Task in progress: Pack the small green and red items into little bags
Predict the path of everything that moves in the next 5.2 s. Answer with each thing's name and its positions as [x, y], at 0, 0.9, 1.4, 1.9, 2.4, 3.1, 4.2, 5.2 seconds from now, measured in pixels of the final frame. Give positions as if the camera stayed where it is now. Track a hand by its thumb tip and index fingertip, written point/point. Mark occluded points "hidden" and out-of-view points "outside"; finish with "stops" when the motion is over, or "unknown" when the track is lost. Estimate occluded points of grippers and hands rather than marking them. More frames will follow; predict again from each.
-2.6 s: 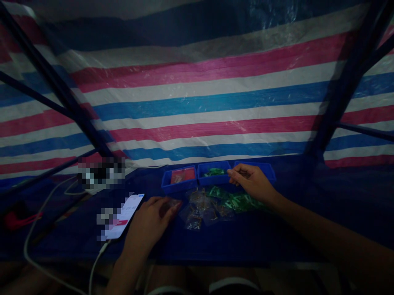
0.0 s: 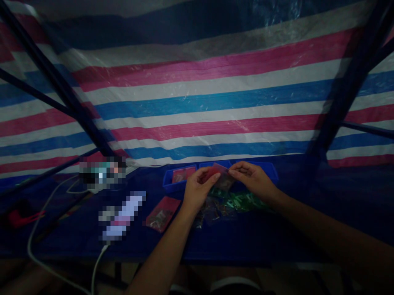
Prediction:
small red zip bag of parts: [220, 176] [222, 180] [223, 182] [225, 184] [220, 175] [222, 178] [186, 173] [182, 175]
left hand: [220, 175]/[217, 169] [225, 181]/[221, 168] [233, 189]/[231, 175] [226, 183]/[223, 171] [223, 179]/[217, 166] [222, 180]/[222, 176] [184, 173]/[184, 170] [197, 183]/[191, 178]
right hand: [230, 173]/[230, 172] [229, 177]/[228, 174] [228, 180]/[227, 176] [229, 177]/[227, 175] [226, 184]/[225, 169] [228, 176]/[229, 168] [228, 177]/[227, 170] [222, 212]/[212, 199]

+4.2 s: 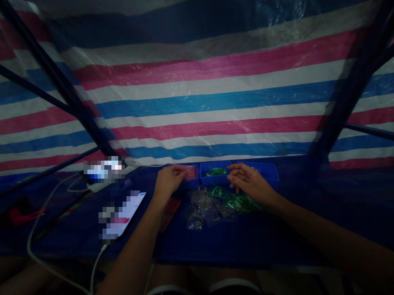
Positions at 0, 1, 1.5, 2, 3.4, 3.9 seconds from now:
small green zip bag of parts: [237, 202] [237, 202] [230, 195] [227, 187] [221, 184] [220, 181]
left hand: [185, 172]/[185, 170] [198, 183]/[192, 178] [199, 181]/[200, 176] [230, 191]/[231, 168] [228, 192]/[228, 178] [220, 186]/[224, 179]
right hand: [229, 177]/[228, 170] [223, 213]/[212, 200] [226, 199]/[220, 197] [230, 185]/[226, 183] [228, 181]/[231, 173] [227, 182]/[224, 179]

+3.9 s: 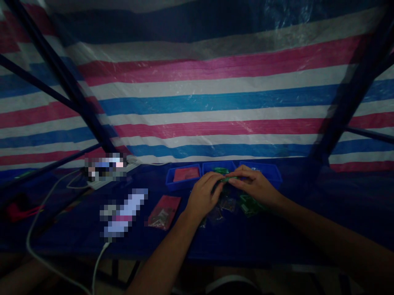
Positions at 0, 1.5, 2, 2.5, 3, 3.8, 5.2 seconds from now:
small green zip bag of parts: [225, 179] [227, 179] [225, 182] [226, 186] [224, 182] [226, 178] [219, 171]
left hand: [224, 185]/[227, 178] [225, 185]/[229, 180] [232, 189]/[230, 172] [229, 189]/[232, 183] [233, 192]/[231, 175] [224, 187]/[227, 172] [208, 174]/[211, 168]
right hand: [231, 181]/[227, 178] [234, 174]/[239, 185] [233, 180]/[230, 171] [233, 176]/[231, 173] [233, 176]/[232, 169] [231, 181]/[232, 186] [217, 233]/[204, 208]

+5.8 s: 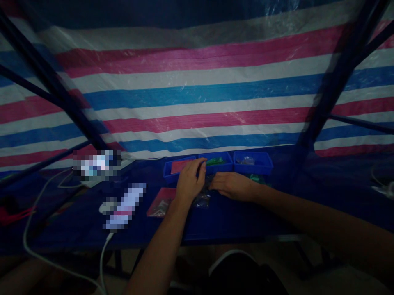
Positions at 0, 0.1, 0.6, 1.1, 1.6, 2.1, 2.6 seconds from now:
small clear zip bag of parts: [209, 182] [209, 182] [210, 184] [212, 179] [212, 170] [216, 172] [216, 174]
left hand: [206, 166]/[209, 160] [206, 166]/[209, 160] [208, 167]/[212, 162] [209, 168]/[212, 161] [214, 171]/[216, 162] stops
right hand: [218, 191]/[209, 192] [219, 190]/[209, 190] [217, 192]/[210, 189] [219, 183]/[212, 180] [217, 174]/[216, 165] [219, 170]/[220, 160] [218, 170]/[219, 162]

